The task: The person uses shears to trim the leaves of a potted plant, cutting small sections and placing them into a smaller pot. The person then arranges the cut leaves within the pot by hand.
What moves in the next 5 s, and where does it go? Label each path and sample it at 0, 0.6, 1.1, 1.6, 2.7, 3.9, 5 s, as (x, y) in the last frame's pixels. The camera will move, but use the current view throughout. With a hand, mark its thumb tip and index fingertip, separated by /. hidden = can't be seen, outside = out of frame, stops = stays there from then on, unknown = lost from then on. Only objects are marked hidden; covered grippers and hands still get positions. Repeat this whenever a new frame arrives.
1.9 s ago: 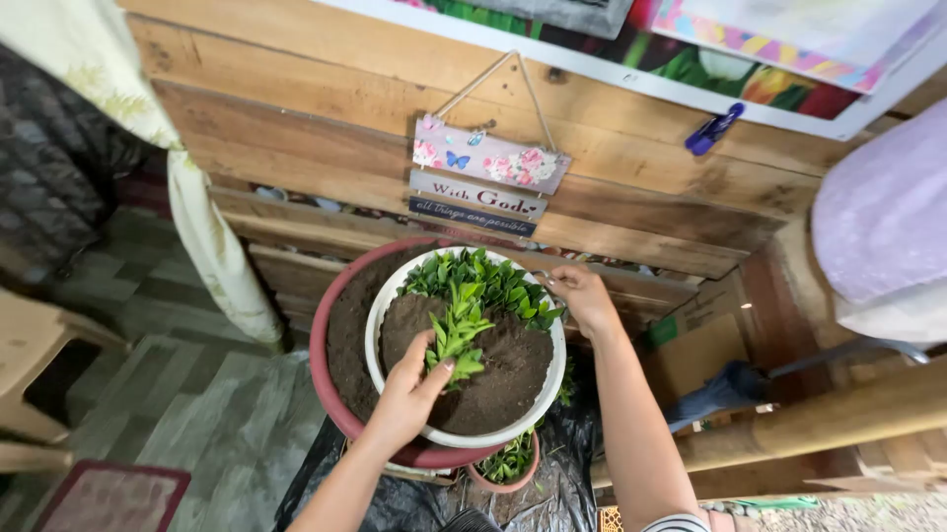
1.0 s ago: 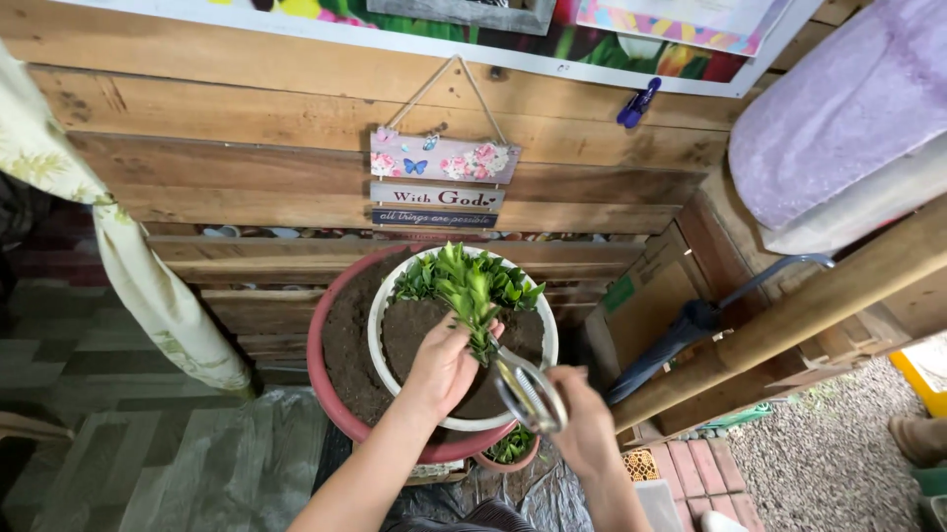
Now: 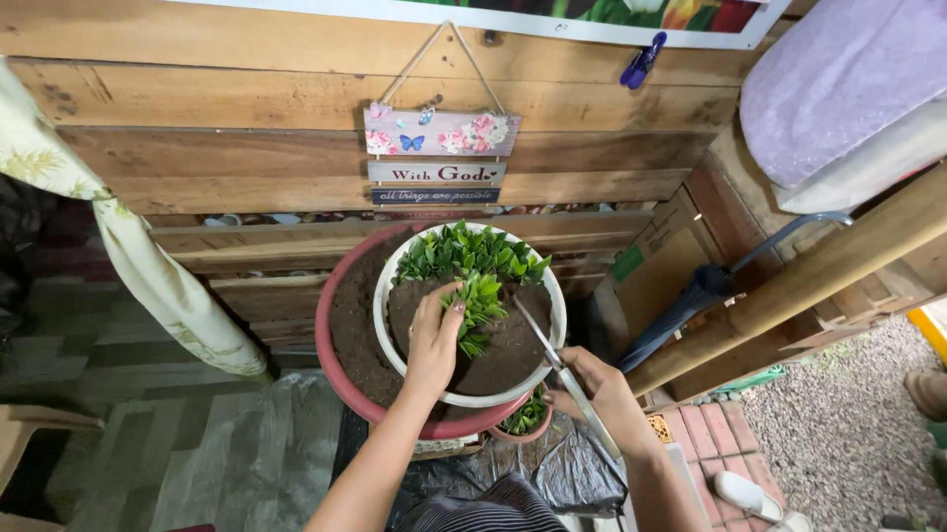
metal shears: (562, 369) (530, 373) (525, 376) (522, 379) (519, 379) (540, 380) (520, 389)
left hand: (458, 306)/(460, 289) (462, 319)/(451, 300) (454, 312)/(442, 314) (461, 317)/(447, 312) (463, 318)/(454, 314) (447, 319)/(453, 299) (456, 339)/(452, 286)
right hand: (547, 396)/(546, 362) (522, 400)/(530, 365) (520, 404)/(531, 368) (519, 405)/(532, 373) (508, 403)/(526, 370) (531, 407)/(534, 377) (510, 417)/(527, 378)

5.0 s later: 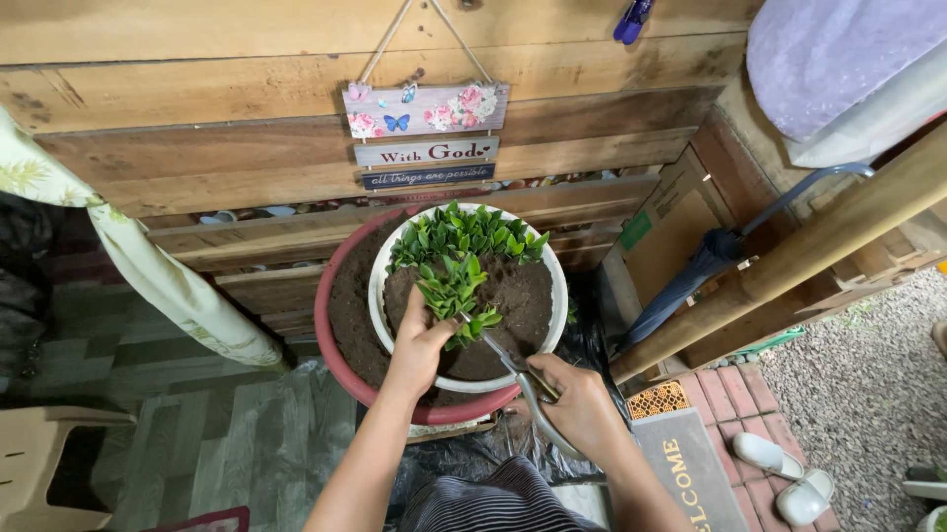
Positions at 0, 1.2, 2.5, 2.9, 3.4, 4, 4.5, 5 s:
metal shears: (521, 375) (523, 372) (525, 374) (530, 368) (528, 367) (533, 364) (531, 368) (559, 358)
left hand: (454, 327)/(447, 273) (471, 326)/(464, 290) (463, 315)/(458, 299) (466, 318)/(465, 302) (472, 322)/(468, 309) (472, 327)/(472, 305) (464, 320)/(463, 298) (455, 317)/(451, 300)
right hand: (511, 404)/(528, 364) (514, 399)/(518, 370) (514, 404)/(529, 365) (519, 395)/(531, 361) (524, 393)/(540, 359) (532, 391)/(547, 351) (521, 396)/(537, 364) (546, 395)/(547, 357)

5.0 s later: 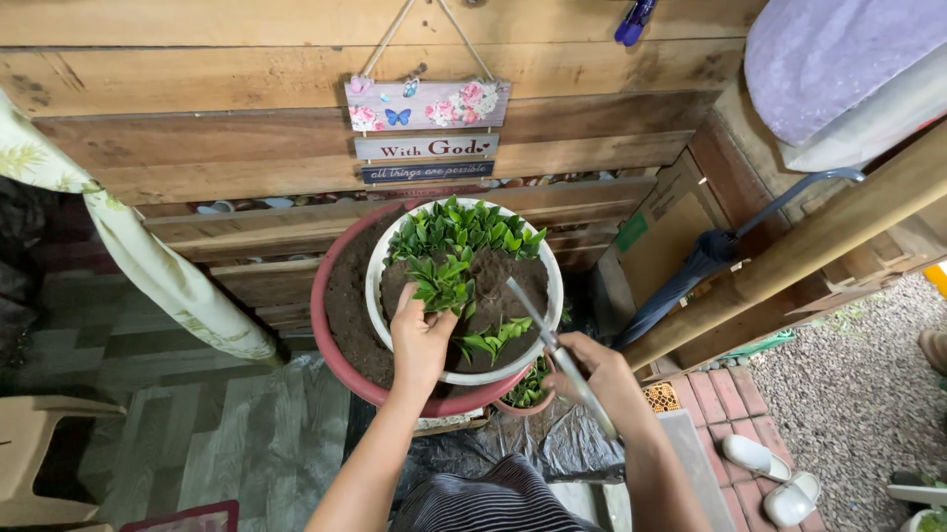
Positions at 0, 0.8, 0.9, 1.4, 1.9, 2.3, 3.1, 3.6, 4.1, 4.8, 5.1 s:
metal shears: (556, 352) (623, 302) (663, 311) (541, 377) (551, 373) (559, 369) (555, 369) (560, 366) (583, 341) (544, 278) (558, 281)
light green leafy branch: (442, 287) (575, 310) (611, 318) hidden hidden hidden hidden hidden hidden hidden hidden
left hand: (455, 310)/(451, 292) (470, 303)/(468, 262) (433, 293)/(435, 268) (434, 294)/(444, 283) (472, 341)/(475, 319) (496, 323)/(486, 311) (463, 322)/(448, 321) (532, 337)/(536, 320) (540, 382)/(539, 374) (527, 369)/(526, 354) (529, 374)/(527, 357)
right hand: (543, 388)/(545, 350) (585, 329)/(601, 291) (625, 335)/(645, 298) (543, 367)/(548, 345) (517, 382)/(519, 365) (547, 379)/(563, 364) (543, 376)/(558, 360) (550, 376)/(565, 362) (573, 352)/(583, 335) (540, 287)/(551, 276) (550, 293)/(558, 275)

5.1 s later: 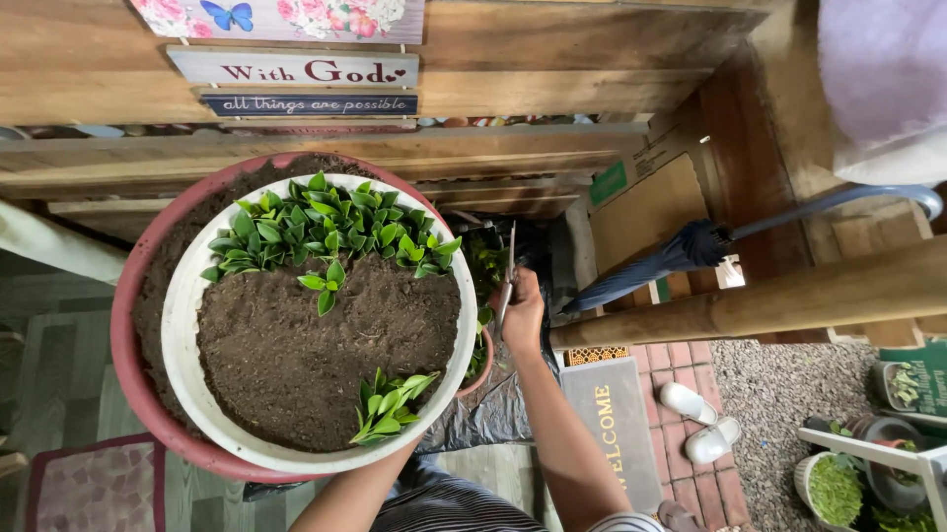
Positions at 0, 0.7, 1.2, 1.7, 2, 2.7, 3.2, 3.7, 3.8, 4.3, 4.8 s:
metal shears: (507, 281) (671, 394) (433, 424) (392, 489) (399, 494) (404, 504) (403, 505) (406, 492) (405, 494) (407, 504) (415, 493)
dark green leafy branch: hidden (552, 407) (322, 440) (296, 417) (297, 425) (305, 429) (301, 441) (304, 435) (305, 431) (303, 420) (316, 420)
left hand: (465, 376)/(466, 355) (478, 527)/(485, 517) (313, 472)/(300, 439) (271, 453)/(250, 435) (276, 450)/(272, 435) (285, 453)/(279, 435) (274, 465)/(268, 442) (278, 459)/(272, 439) (280, 456)/(274, 434) (295, 445)/(294, 424) (298, 447)/(296, 429)
right hand: (495, 296)/(509, 274) (611, 416)/(645, 373) (395, 461)/(416, 399) outside/(393, 484) outside/(397, 489) outside/(418, 497) outside/(419, 504) outside/(425, 481) outside/(424, 482) outside/(423, 503) outside/(437, 487)

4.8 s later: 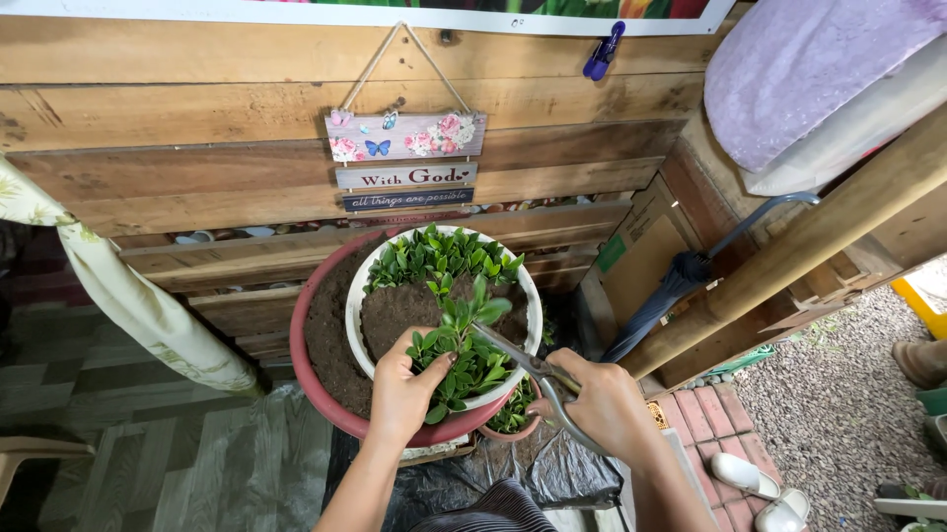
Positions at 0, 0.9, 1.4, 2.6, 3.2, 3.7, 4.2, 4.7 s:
metal shears: (536, 369) (535, 372) (537, 372) (531, 373) (536, 379) (543, 379) (525, 376) (518, 378)
dark green leafy branch: (462, 337) (463, 335) (466, 334) (452, 332) (442, 330) (450, 335) (465, 328) (476, 335)
left hand: (451, 357)/(450, 344) (448, 352)/(440, 338) (452, 353)/(443, 339) (458, 367)/(419, 296) (420, 370)/(404, 304) (428, 352)/(417, 318) (432, 348)/(438, 333) (440, 350)/(437, 333)
right hand: (534, 408)/(548, 367) (532, 411)/(545, 370) (535, 409)/(548, 367) (520, 399)/(520, 371) (524, 402)/(529, 374) (537, 410)/(544, 374) (528, 407)/(538, 375) (518, 405)/(524, 373)

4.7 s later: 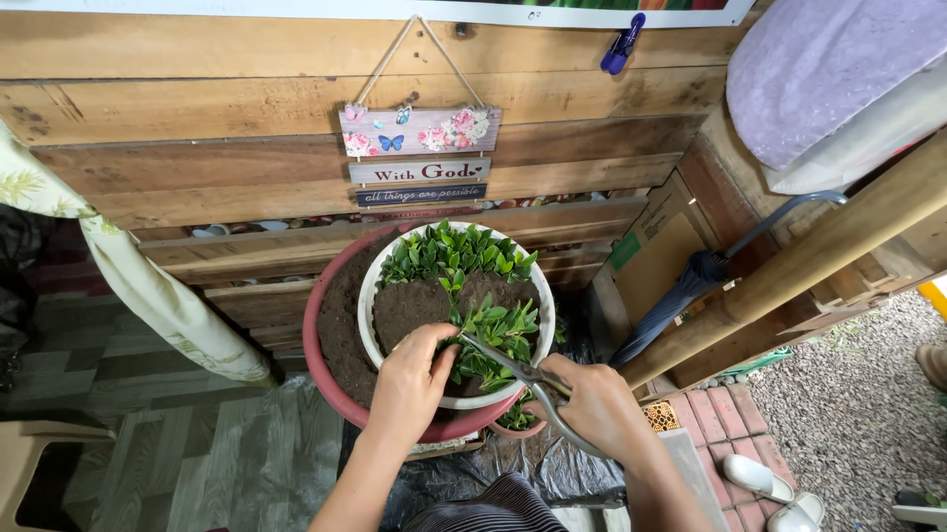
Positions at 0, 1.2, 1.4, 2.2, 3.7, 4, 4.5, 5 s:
metal shears: (530, 378) (533, 371) (542, 368) (548, 389) (633, 349) (616, 341) (615, 339) (598, 341)
dark green leafy branch: (488, 334) (464, 318) (434, 302) (465, 332) (583, 362) (569, 359) stops
left hand: (452, 349)/(449, 331) (433, 346)/(427, 318) (418, 346)/(416, 319) (428, 353)/(446, 341) (401, 281)/(407, 264) (403, 247)/(405, 239) (407, 264)/(403, 259) (503, 348)/(498, 331)
right hand: (530, 406)/(536, 373) (516, 399)/(533, 366) (523, 399)/(540, 365) (535, 422)/(550, 384) (612, 360)/(624, 344) (593, 352)/(605, 335) (594, 349)/(604, 331) (581, 354)/(590, 335)

